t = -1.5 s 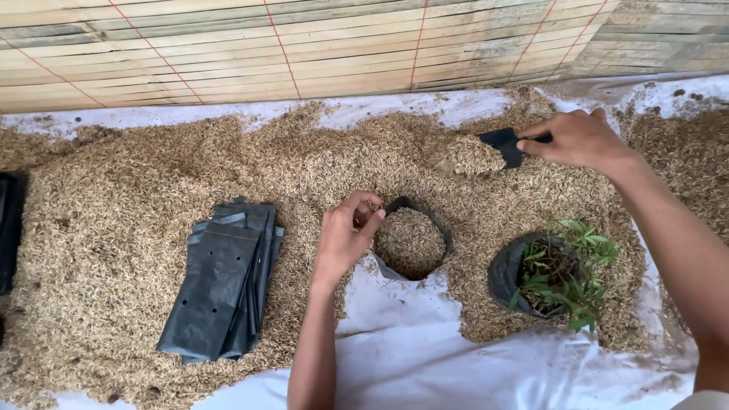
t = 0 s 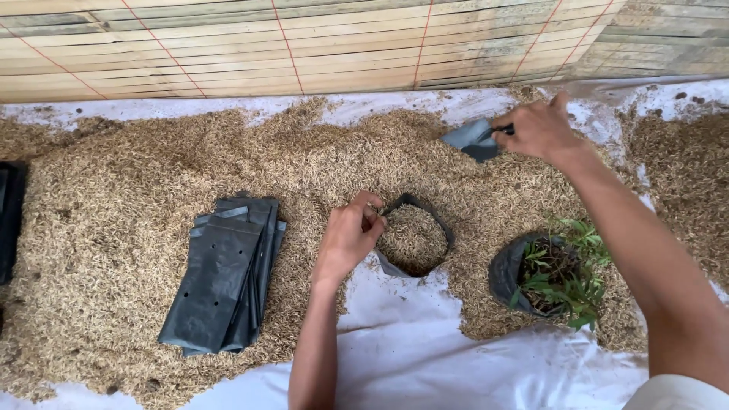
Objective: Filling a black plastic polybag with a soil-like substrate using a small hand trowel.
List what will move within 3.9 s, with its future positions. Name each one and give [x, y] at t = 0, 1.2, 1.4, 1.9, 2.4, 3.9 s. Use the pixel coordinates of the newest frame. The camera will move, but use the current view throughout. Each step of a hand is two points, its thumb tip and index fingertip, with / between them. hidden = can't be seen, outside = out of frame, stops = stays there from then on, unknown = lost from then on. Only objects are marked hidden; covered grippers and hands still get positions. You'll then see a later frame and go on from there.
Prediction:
small black hand trowel: [481, 138] [508, 198] [529, 207] [510, 191] [486, 204] [447, 221]
left hand: [382, 228]/[384, 212] [380, 192]/[409, 194] [379, 194]/[410, 192] [381, 190]/[411, 191] [379, 190]/[412, 192] [370, 193]/[410, 183]
right hand: [497, 137]/[498, 131] [531, 190]/[519, 174] [538, 229]/[559, 212] [498, 200]/[487, 207] [475, 209]/[465, 230] [437, 214]/[430, 220]

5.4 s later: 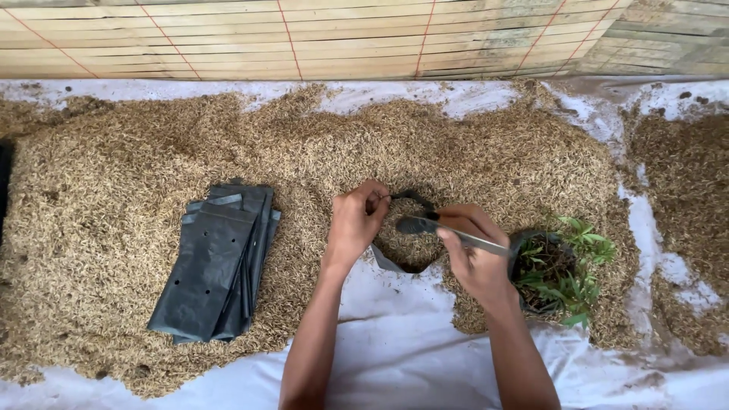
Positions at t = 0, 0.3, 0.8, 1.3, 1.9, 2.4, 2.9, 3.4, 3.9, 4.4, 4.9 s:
small black hand trowel: [449, 231] [446, 225] [457, 221] [463, 207] [467, 208] [458, 218] [448, 216] [496, 166] [476, 180] [477, 185] [473, 192]
left hand: [389, 206]/[390, 201] [389, 204]/[389, 200] [386, 204]/[386, 199] [389, 204]/[405, 198] stops
right hand: [441, 222]/[432, 228] [436, 219]/[430, 222] [454, 224]/[450, 220] [461, 211]/[464, 201] [464, 208]/[463, 201] [445, 212]/[440, 210] [427, 218]/[435, 199] [497, 205]/[505, 184] [478, 206]/[484, 194] [474, 212]/[482, 201] [471, 218]/[481, 203]

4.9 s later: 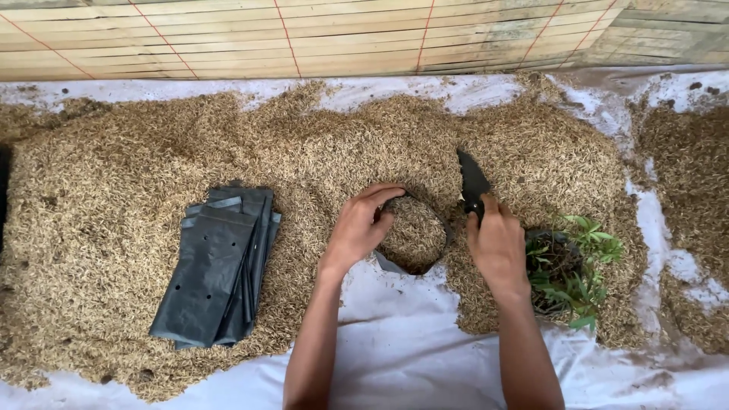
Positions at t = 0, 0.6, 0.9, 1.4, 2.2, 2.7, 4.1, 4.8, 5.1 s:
small black hand trowel: [476, 191] [480, 199] [469, 219] [447, 230] [469, 183] [465, 184] [472, 232] [477, 177] [477, 192]
left hand: [383, 219]/[406, 196] [384, 205]/[389, 187] [381, 202]/[386, 186] [379, 201]/[383, 186] [386, 204]/[388, 189] [386, 202]/[388, 188] [377, 187]/[406, 179] stops
right hand: [474, 219]/[484, 202] [492, 225]/[486, 205] [492, 252]/[485, 221] [464, 264]/[461, 236] [473, 215]/[476, 197] [461, 212]/[464, 195] [507, 265]/[502, 241] [508, 226]/[527, 167] [448, 235]/[448, 189]

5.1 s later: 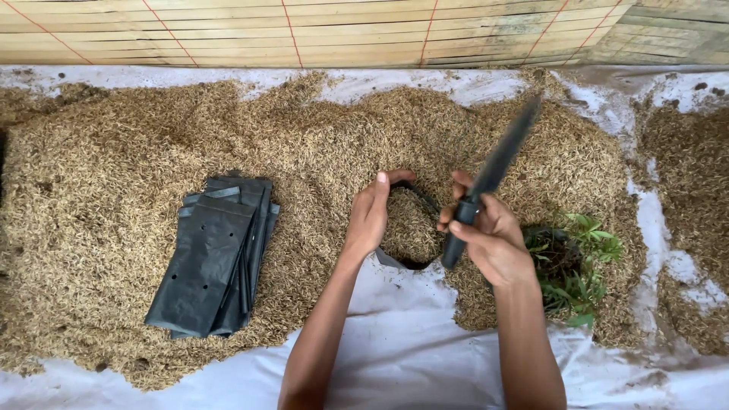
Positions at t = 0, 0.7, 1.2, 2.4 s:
small black hand trowel: [483, 187] [489, 193] [518, 195] [473, 213]
right hand: [452, 230]/[454, 183] [479, 188]/[478, 186] [515, 192]/[500, 207] [463, 211]/[463, 198]

